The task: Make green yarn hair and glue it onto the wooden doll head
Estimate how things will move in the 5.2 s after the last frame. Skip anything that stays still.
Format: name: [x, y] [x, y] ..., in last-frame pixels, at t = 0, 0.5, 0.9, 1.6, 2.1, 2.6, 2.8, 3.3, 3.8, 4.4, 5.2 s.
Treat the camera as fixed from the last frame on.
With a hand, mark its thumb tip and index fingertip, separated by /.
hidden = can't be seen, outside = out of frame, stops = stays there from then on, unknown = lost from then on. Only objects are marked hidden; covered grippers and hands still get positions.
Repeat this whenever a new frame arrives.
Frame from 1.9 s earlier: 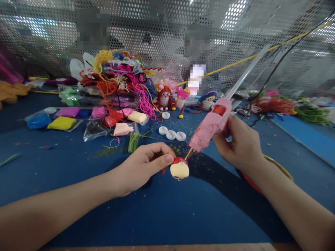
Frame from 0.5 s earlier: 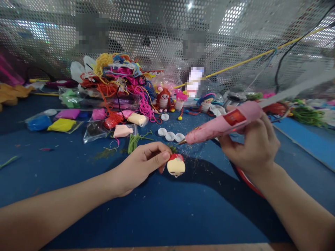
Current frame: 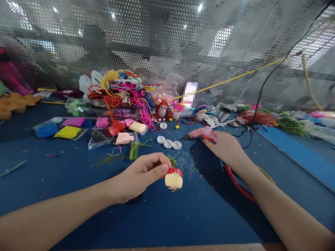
wooden doll head with red cap: [174, 180] [175, 193] [178, 200] [171, 185] [168, 183] [168, 184] [169, 184] [169, 179] [168, 175] stops
green yarn tuft: [173, 162] [173, 162] [173, 162] [176, 169] [177, 175] [176, 178] [175, 178] [174, 172] [170, 169] [169, 169] [171, 165]
left hand: [172, 164]/[167, 174] [175, 175]/[171, 185] [179, 181]/[175, 192] [173, 167]/[169, 180] [173, 167]/[169, 178] [175, 169]/[169, 178] [174, 169]/[169, 178] [170, 163]/[166, 173] [168, 159]/[165, 170] stops
right hand: [206, 139]/[209, 140] [185, 163]/[182, 160] [180, 182]/[173, 168] [181, 165]/[178, 164] [184, 172]/[179, 172] [181, 175]/[178, 174] [181, 175]/[178, 174] [188, 173]/[173, 163] [190, 186]/[170, 162] [189, 193]/[169, 163] [192, 189]/[175, 157]

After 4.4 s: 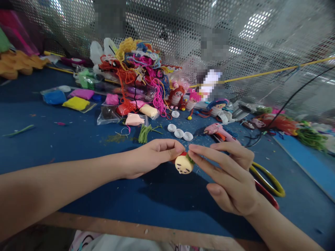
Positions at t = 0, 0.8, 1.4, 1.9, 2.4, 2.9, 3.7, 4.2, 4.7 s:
wooden doll head with red cap: [184, 164] [183, 165] [186, 168] [179, 173] [177, 174] [188, 165] [189, 178] stops
green yarn tuft: [191, 159] [193, 155] [197, 158] [190, 161] [183, 162] [195, 153] [196, 159] stops
left hand: [188, 148]/[182, 158] [190, 148]/[182, 159] [187, 149]/[181, 161] [190, 165]/[179, 167] [187, 158]/[182, 158] [187, 155]/[185, 162] [191, 167]/[184, 172] stops
right hand: [209, 187]/[190, 152] [214, 184]/[200, 147] [194, 166]/[194, 171] [189, 170]/[186, 177] [186, 171]/[180, 174] [196, 161]/[196, 168] [197, 158]/[191, 172] [190, 159]/[188, 172] [188, 162]/[185, 172]

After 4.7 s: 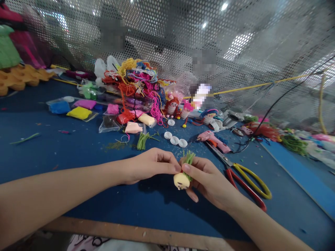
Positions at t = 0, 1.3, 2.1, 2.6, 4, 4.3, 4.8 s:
pink hot glue gun: [210, 138] [210, 138] [210, 137] [210, 137] [218, 143] stops
wooden doll head with red cap: [182, 181] [180, 162] [170, 147] [176, 159] [176, 162] stops
green yarn tuft: [188, 163] [183, 148] [182, 145] [190, 166] [190, 175] stops
left hand: [185, 170]/[178, 175] [181, 151]/[175, 156] [177, 154]/[172, 145] [181, 170]/[181, 156] [183, 171]/[176, 153] stops
right hand: [181, 165]/[179, 175] [191, 158]/[185, 156] [210, 138]/[209, 142] [210, 140]/[215, 144] [212, 147]/[209, 136] [213, 147]/[211, 136] [214, 146]/[211, 139]

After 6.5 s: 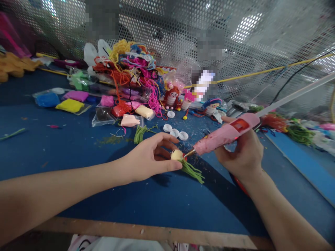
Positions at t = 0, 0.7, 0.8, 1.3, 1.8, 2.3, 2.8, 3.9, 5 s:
pink hot glue gun: [227, 133] [225, 133] [225, 133] [228, 133] [223, 133] [226, 134] [229, 135] [218, 131] [218, 131]
wooden doll head with red cap: [177, 155] [177, 156] [177, 155] [177, 156] [177, 157] [176, 156] [176, 156] [132, 102] [136, 109]
green yarn tuft: [192, 171] [193, 172] [193, 171] [193, 171] [193, 173] [194, 170] [192, 171] [146, 98] [154, 110]
bundle of cut green yarn: [140, 135] [140, 135] [140, 135] [140, 135] [140, 135] [140, 135] [140, 135] [140, 135] [144, 145]
left hand: [183, 167]/[177, 146] [183, 167]/[177, 146] [183, 167]/[177, 146] [183, 167]/[177, 146] [184, 169]/[177, 147] [184, 167]/[179, 151] [184, 167]/[177, 148] [133, 99]/[132, 101] [139, 107]/[139, 106]
right hand: [214, 139]/[219, 120] [221, 136]/[219, 123] [222, 136]/[219, 123] [216, 139]/[219, 122] [219, 137]/[216, 124] [223, 137]/[220, 124] [224, 135]/[231, 117] [151, 135]/[151, 131] [145, 136]/[150, 140]

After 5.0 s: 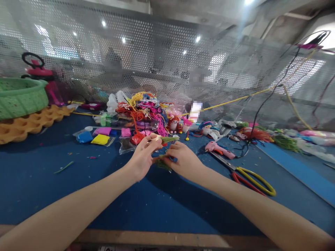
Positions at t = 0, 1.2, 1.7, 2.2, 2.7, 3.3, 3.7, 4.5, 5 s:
wooden doll head with red cap: [158, 140] [167, 151] [180, 165] [182, 172] stops
green yarn tuft: [170, 139] [177, 150] [193, 173] [195, 180] stops
green yarn tuft: [163, 160] [199, 166] [204, 161] [195, 167] [193, 174] [193, 177] stops
bundle of cut green yarn: [163, 165] [169, 171] stops
left hand: [162, 140]/[158, 137] [169, 150]/[163, 145] [186, 170]/[176, 152] [188, 179]/[181, 161] [190, 183]/[182, 163] [190, 183]/[181, 162] stops
right hand: [163, 158]/[166, 161] [194, 168]/[191, 168] [205, 161]/[205, 157] [198, 170]/[196, 165] [196, 174]/[194, 171] [194, 175]/[192, 174] [199, 177]/[192, 174] [204, 177]/[190, 174] [204, 177]/[190, 172]

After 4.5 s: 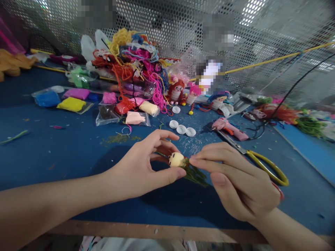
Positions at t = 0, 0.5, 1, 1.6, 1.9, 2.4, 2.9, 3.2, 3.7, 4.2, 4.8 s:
wooden doll head with red cap: [177, 160] [177, 160] [177, 155] [176, 155] [162, 135] [154, 117] [158, 127] [160, 129] [163, 132] [160, 128] [155, 125]
green yarn tuft: [196, 178] [195, 176] [193, 171] [196, 176] [179, 140] [170, 121] [172, 124] [176, 127] [177, 131] [175, 129] [169, 124]
green yarn tuft: [195, 171] [195, 171] [194, 166] [198, 171] [181, 137] [171, 120] [174, 123] [177, 126] [178, 130] [176, 128] [170, 122]
thin green yarn strand: hidden hidden hidden hidden hidden hidden hidden hidden [212, 157] [204, 155] [225, 137]
left hand: [186, 174]/[178, 142] [186, 173]/[179, 140] [184, 168]/[177, 138] [184, 161]/[175, 132] [167, 127]/[158, 117] [158, 114]/[146, 109] [159, 119]/[152, 124] [160, 121]/[155, 126] [164, 123]/[158, 125] [160, 122]/[154, 117] [154, 117]/[150, 120]
right hand: [213, 170]/[190, 166] [214, 172]/[191, 163] [215, 161]/[207, 158] [210, 149]/[198, 143] [211, 143]/[201, 137] [191, 142]/[182, 142] [166, 158]/[167, 157] [182, 156]/[178, 157] [248, 140]/[227, 132] [226, 140]/[218, 147] [229, 130]/[224, 143]

